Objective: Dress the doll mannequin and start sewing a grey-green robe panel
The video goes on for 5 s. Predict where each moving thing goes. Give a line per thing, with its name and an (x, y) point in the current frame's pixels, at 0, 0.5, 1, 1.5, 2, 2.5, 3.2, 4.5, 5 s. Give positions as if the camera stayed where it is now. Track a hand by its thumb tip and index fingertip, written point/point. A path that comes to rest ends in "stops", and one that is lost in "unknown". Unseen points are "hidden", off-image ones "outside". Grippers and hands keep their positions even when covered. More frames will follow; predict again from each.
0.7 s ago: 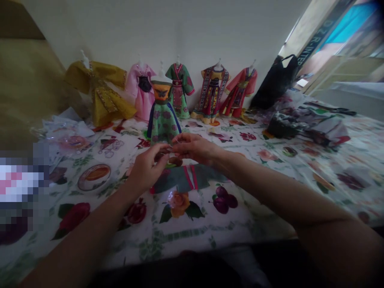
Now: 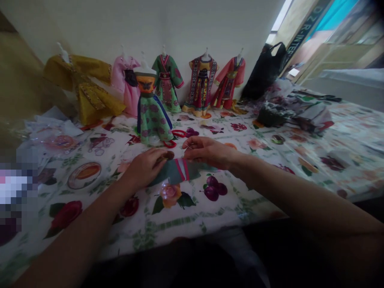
grey-green robe panel with pink trim: (179, 170) (185, 168) (186, 169) (193, 174) (205, 171) (208, 166) stops
thin white thread strip: hidden hidden hidden hidden (207, 146) (201, 150) (202, 150) (205, 149) (202, 152)
left hand: (165, 160)/(173, 154) (165, 164)/(171, 155) (166, 163)/(176, 157) (182, 181)/(178, 171) (197, 184)/(190, 180) (197, 152)/(194, 154) (199, 154)/(194, 156) (202, 153)/(198, 155) (195, 155)/(192, 157)
right hand: (186, 156)/(185, 148) (220, 156)/(215, 150) (218, 158)/(213, 151) (206, 145)/(204, 140) (204, 137)/(201, 129) (205, 155)/(198, 147) (205, 155)/(198, 147) (208, 155)/(203, 146) (205, 156)/(199, 149)

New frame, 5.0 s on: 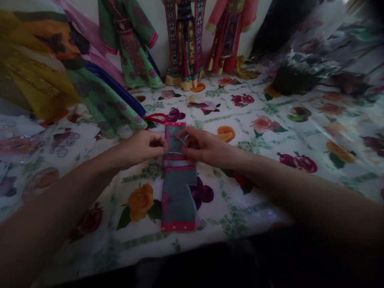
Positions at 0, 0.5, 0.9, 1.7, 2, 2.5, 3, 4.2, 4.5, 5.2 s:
right hand: (182, 153)/(175, 142) (182, 155)/(175, 145) (180, 155)/(173, 145) (178, 156)/(168, 142) (177, 156)/(168, 141) (172, 155)/(168, 143) (175, 158)/(169, 144) (170, 158)/(167, 143) (170, 159)/(166, 143) (172, 157)/(167, 142)

